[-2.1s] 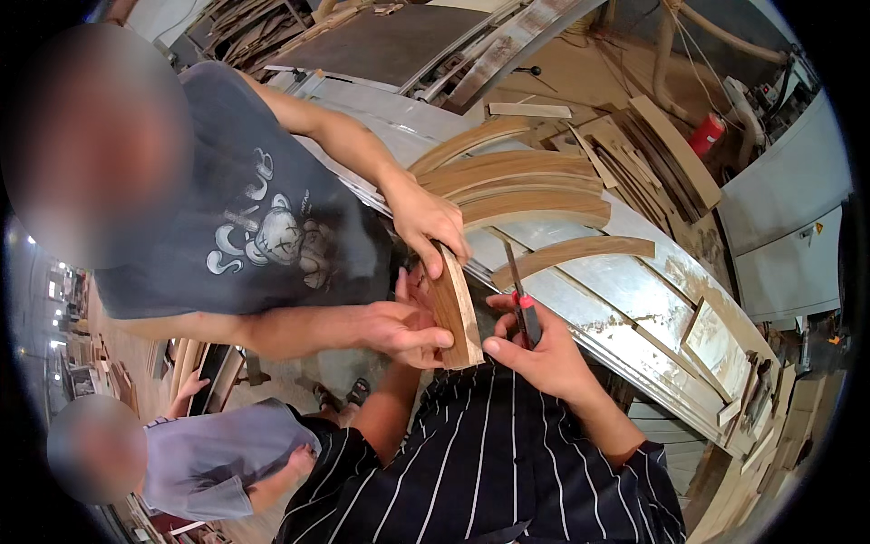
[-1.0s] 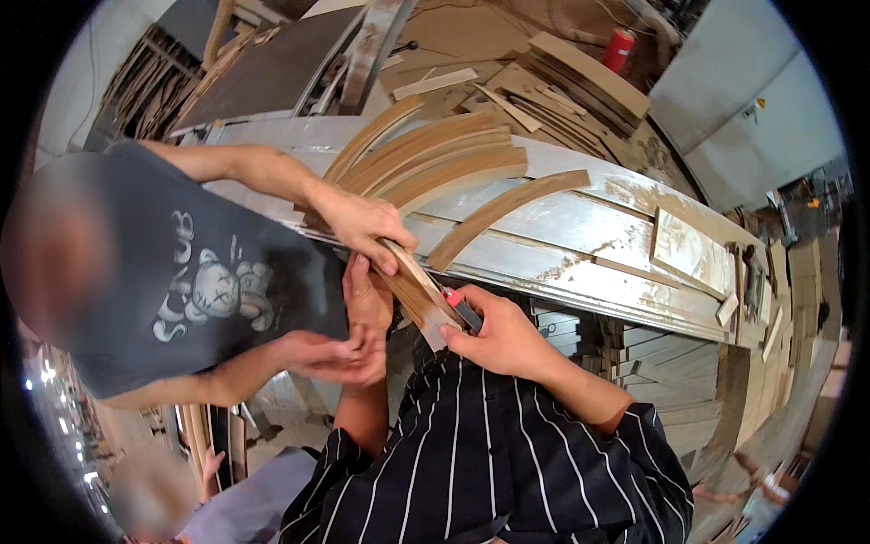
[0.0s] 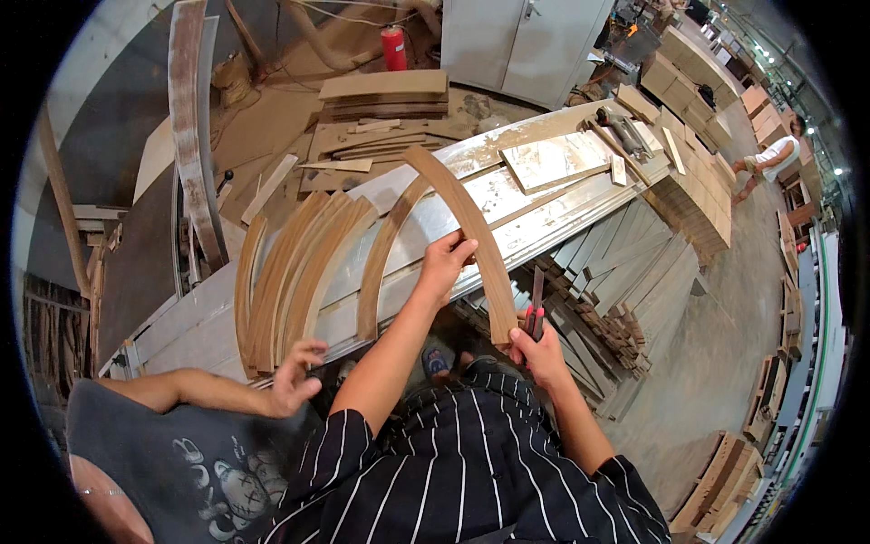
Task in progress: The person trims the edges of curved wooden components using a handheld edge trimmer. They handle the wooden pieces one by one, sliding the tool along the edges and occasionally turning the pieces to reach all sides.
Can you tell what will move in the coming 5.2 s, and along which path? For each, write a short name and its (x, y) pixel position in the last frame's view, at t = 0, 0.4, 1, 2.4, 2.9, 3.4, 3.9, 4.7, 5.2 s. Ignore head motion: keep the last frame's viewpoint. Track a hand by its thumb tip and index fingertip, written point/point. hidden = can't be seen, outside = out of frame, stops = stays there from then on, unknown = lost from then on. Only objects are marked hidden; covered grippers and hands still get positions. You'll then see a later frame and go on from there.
curved wooden piece: (473, 231) (485, 208) (487, 207) (482, 201) (486, 203) (490, 202) stops
trimming file with red and black handle: (536, 310) (527, 264) (510, 269) (499, 266) (506, 299) (487, 301) (490, 300) (501, 306) (493, 297)
left hand: (474, 241)/(477, 233) (480, 214)/(482, 215) (479, 224)/(478, 199) (482, 203)/(483, 184) stops
right hand: (510, 330)/(510, 314) (510, 280)/(506, 275) (499, 283)/(498, 279) (492, 275)/(498, 276) (507, 313)/(515, 311) (487, 324)/(494, 317) (491, 320)/(496, 317) (505, 321)/(510, 323) (493, 315)/(499, 314)

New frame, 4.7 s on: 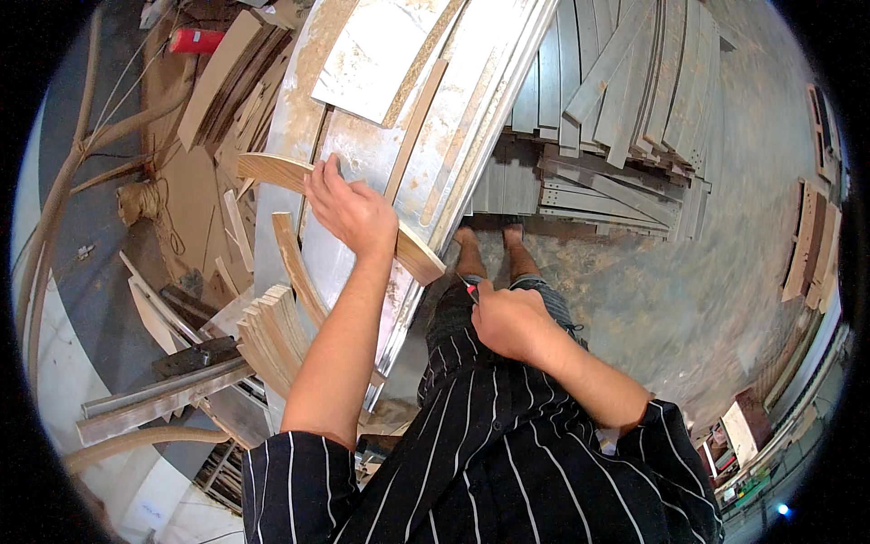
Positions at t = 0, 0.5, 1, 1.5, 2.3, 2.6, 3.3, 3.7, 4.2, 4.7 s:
curved wooden piece: (349, 199) (349, 200) (350, 201) (349, 200) (352, 202) (351, 201) (348, 203) (282, 185) (308, 262) (308, 262)
trimming file with red and black handle: (470, 288) (452, 290) (452, 288) (453, 283) (452, 282) (454, 281) (457, 281) (522, 187) (315, 297) (320, 362)
left hand: (350, 184)/(332, 157) (350, 183)/(333, 157) (352, 183)/(331, 156) (349, 183)/(329, 157) (347, 183)/(325, 159) (348, 185)/(324, 160) (356, 184)/(329, 163) (362, 160)/(316, 153) (360, 361)/(336, 368) (344, 388)/(326, 392)
right hand: (483, 311)/(492, 299) (463, 317)/(471, 306) (462, 310)/(471, 302) (464, 304)/(472, 292) (465, 303)/(471, 293) (458, 299)/(471, 291) (468, 295)/(478, 285) (509, 217)/(514, 179) (327, 314)/(331, 284) (332, 374)/(330, 350)

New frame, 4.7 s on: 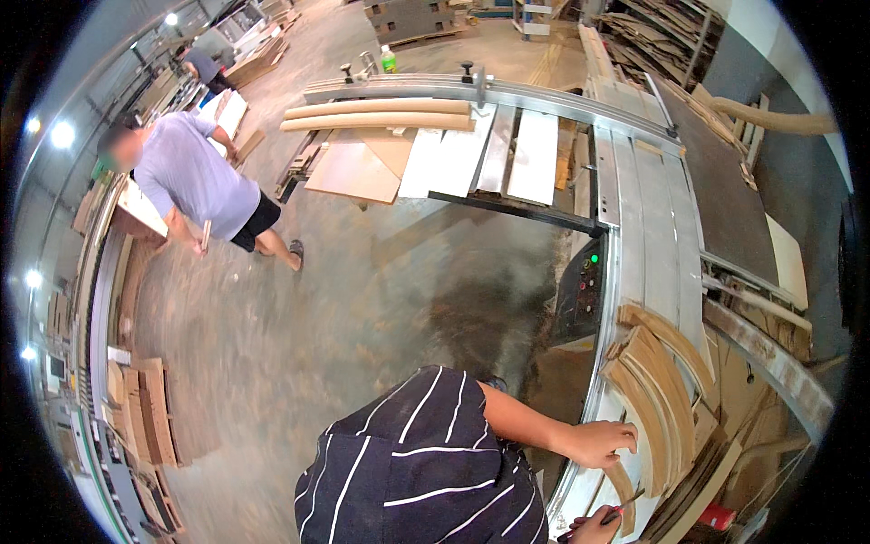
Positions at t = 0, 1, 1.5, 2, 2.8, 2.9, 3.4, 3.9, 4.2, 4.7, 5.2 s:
trimming file with red and black handle: (614, 511) outside outside outside outside outside outside outside outside outside outside
left hand: (612, 458)/(629, 451) (582, 506)/(590, 495) outside/(582, 534) outside/(574, 537) outside/(584, 538) outside/(583, 538) outside/(578, 539) outside/(583, 538) outside/(586, 539) outside outside
right hand: (609, 506)/(607, 511) outside outside outside outside outside outside outside outside outside outside

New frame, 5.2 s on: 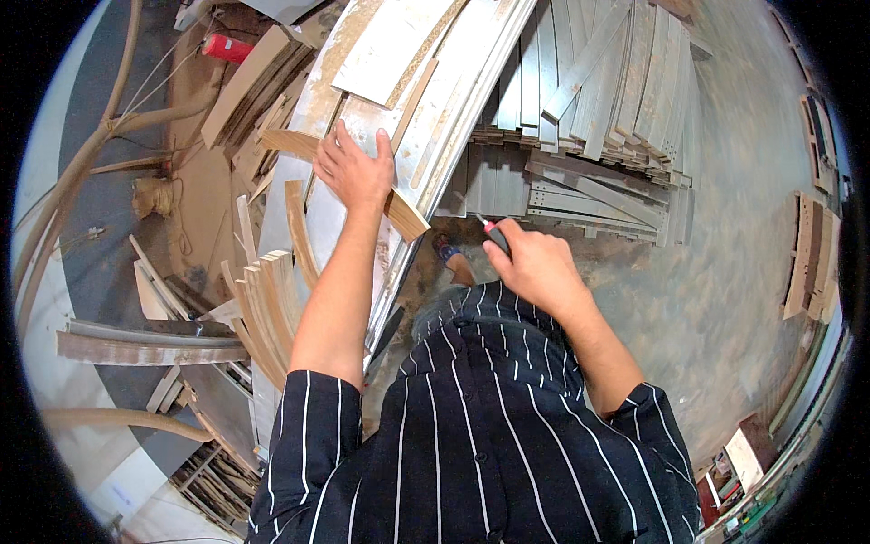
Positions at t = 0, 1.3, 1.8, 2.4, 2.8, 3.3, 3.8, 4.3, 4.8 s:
trimming file with red and black handle: (489, 227) (436, 230) (436, 231) (436, 230) (435, 230) (444, 245) (439, 254) stops
left hand: (384, 137)/(338, 125) (383, 147)/(340, 129) (383, 148)/(340, 129) (383, 148)/(340, 129) stops
right hand: (494, 249)/(506, 234) (435, 237)/(440, 230) (436, 236)/(438, 230) (435, 238)/(438, 230) (436, 237)/(439, 231) (443, 258)/(459, 254) (436, 266)/(456, 265) stops

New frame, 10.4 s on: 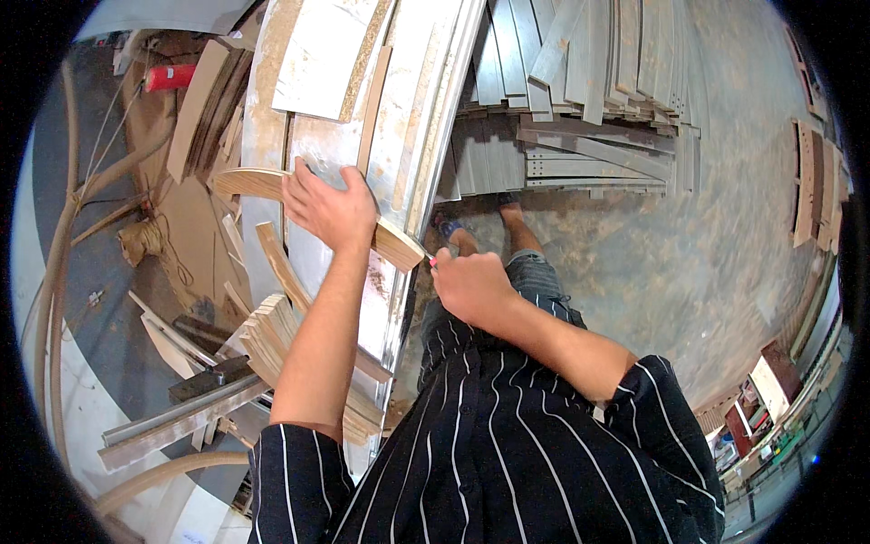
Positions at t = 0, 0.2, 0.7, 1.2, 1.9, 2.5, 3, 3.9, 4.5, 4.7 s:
trimming file with red and black handle: (434, 261) (435, 269) (461, 248) (462, 253) (446, 258) (437, 264) stops
right hand: (437, 276)/(450, 270) (442, 281)/(454, 275) (454, 268)/(439, 241) (458, 277)/(436, 243) (447, 270)/(465, 268) (437, 271)/(455, 276) (435, 269)/(451, 273) stops

